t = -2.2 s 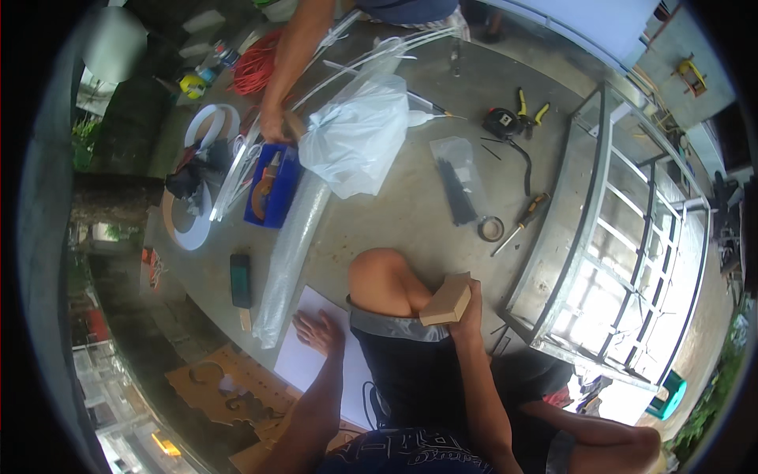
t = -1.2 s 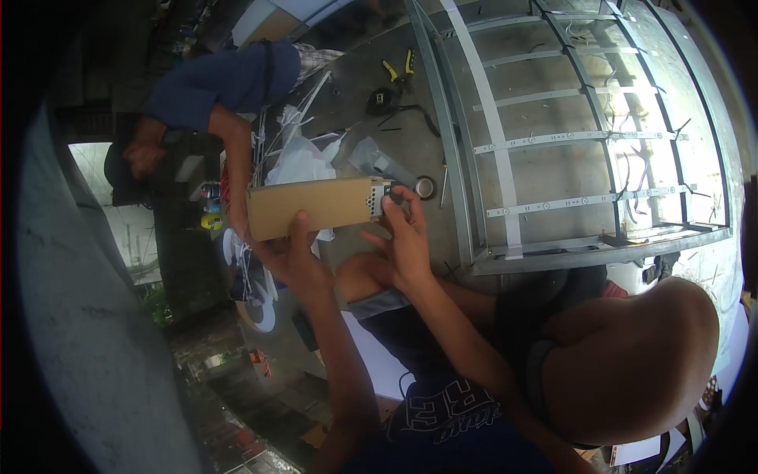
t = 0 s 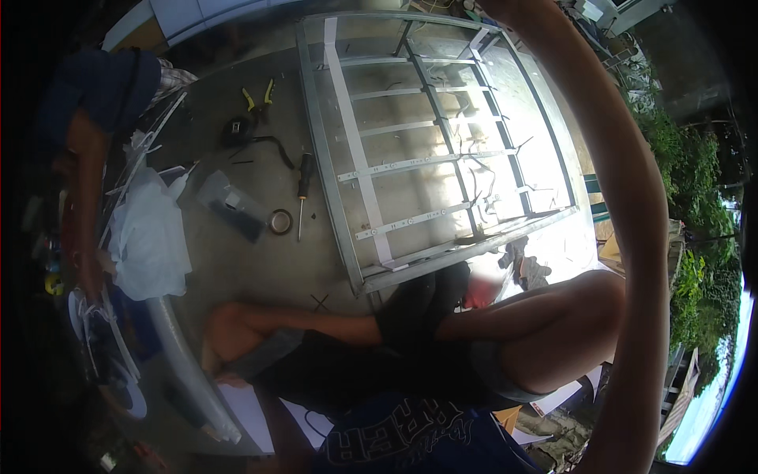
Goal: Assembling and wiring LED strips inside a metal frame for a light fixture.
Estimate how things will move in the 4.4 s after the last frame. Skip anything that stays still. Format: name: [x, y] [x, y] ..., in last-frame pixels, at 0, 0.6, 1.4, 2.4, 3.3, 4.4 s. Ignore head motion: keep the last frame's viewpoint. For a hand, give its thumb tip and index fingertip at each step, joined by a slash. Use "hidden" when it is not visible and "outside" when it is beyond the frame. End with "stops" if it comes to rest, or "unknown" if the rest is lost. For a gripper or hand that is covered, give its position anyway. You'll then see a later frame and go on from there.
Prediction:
perforated metal LED power supply: [389, 165] [454, 140] [444, 142] [453, 157] [450, 163] [255, 202]
left hand: [393, 320]/[387, 296] [171, 324]/[160, 314] [432, 149]/[431, 114] [455, 177]/[438, 154] [457, 164]/[441, 157] [259, 183]/[230, 188]
right hand: outside [470, 134]/[470, 127] [466, 128]/[463, 121] [489, 117]/[488, 113] [484, 127]/[480, 121] [493, 337]/[480, 308]

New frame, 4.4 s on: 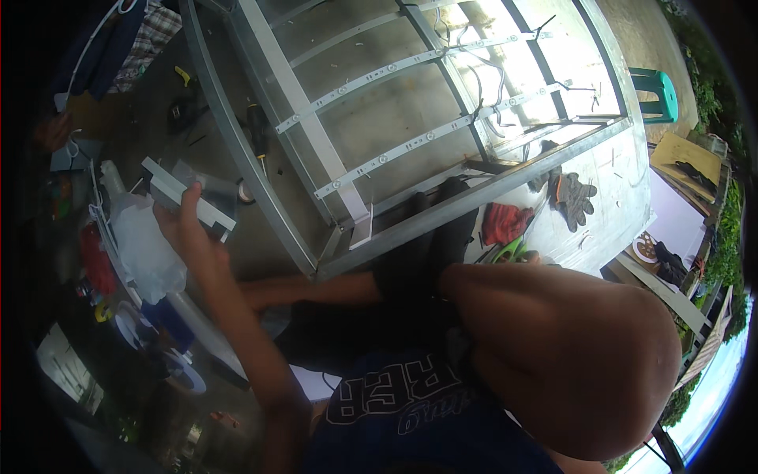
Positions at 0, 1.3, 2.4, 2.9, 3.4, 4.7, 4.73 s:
perforated metal LED power supply: [189, 199] [259, 229] [259, 229] [259, 229] [259, 229] hidden hidden
green-handled scissors: [507, 252] [543, 193] [520, 154] [520, 155] [517, 156] [493, 108] [493, 108]
left hand: [185, 178]/[173, 186] [228, 230]/[199, 235] [486, 99]/[487, 96] [486, 97]/[489, 95] [492, 94]/[494, 93] [455, 28]/[453, 26] [454, 27]/[453, 25]
right hand: [480, 346]/[463, 306] [534, 214]/[546, 177] [534, 199]/[539, 153] [535, 188]/[539, 155] [537, 187]/[534, 156] [503, 133]/[519, 110] [502, 133]/[518, 110]

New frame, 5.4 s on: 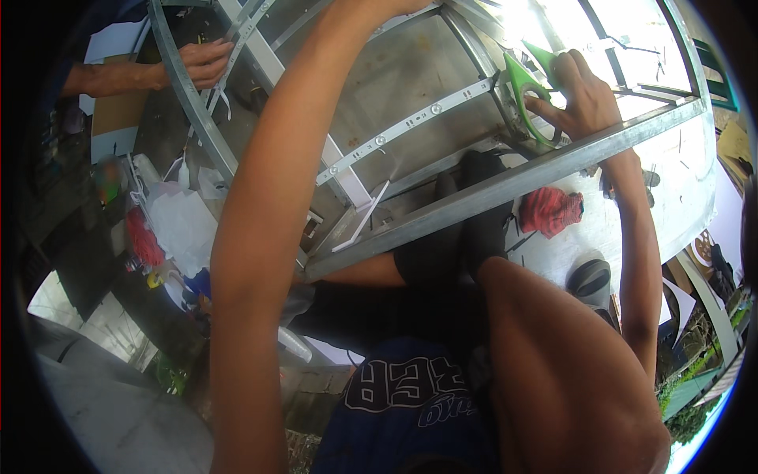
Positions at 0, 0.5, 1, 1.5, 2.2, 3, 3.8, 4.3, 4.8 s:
green-handled scissors: [526, 68] [532, 78] [595, 165] hidden hidden [606, 125] [607, 97] [616, 96] [610, 94]
left hand: outside outside outside outside outside outside/[471, 6] outside/[484, 11] outside/[494, 2] outside
right hand: [533, 97]/[559, 75] [544, 108]/[560, 87] [578, 192]/[607, 186] unknown

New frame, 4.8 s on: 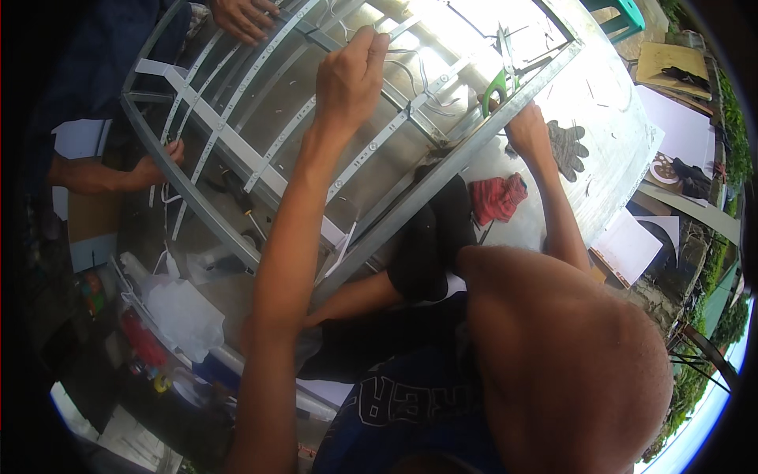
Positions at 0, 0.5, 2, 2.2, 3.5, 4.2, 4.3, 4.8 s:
green-handled scissors: [505, 81] [504, 82] [505, 85] [505, 85] [507, 89] [477, 54] [477, 51] [471, 47]
left hand: [386, 37]/[376, 52] [386, 32]/[378, 49] [379, 50]/[366, 66] [376, 48]/[365, 64] [377, 52]/[366, 65] [376, 57]/[364, 73] [377, 58]/[365, 74] [384, 64]/[373, 78]
right hand: [493, 102]/[508, 110] [494, 109]/[506, 112] [502, 117]/[522, 116] [502, 118]/[522, 119] [495, 125]/[520, 130] [467, 85]/[503, 79] [464, 85]/[499, 76] [462, 70]/[497, 68]

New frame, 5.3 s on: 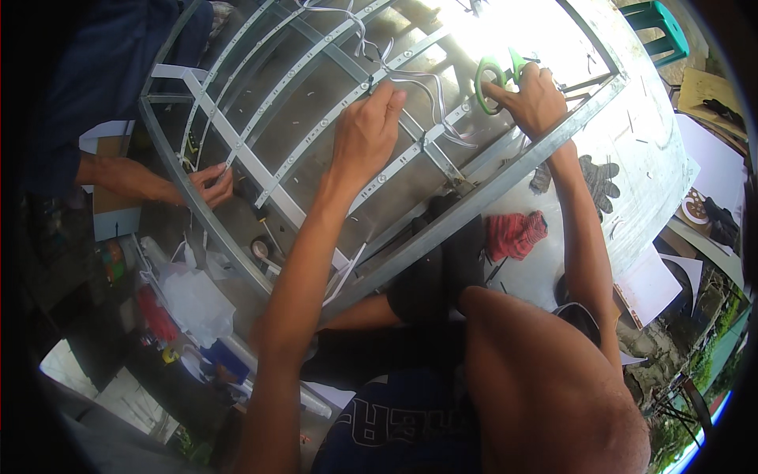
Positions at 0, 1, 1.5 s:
left hand: [403, 95]/[395, 103] [423, 47]/[414, 60] outside

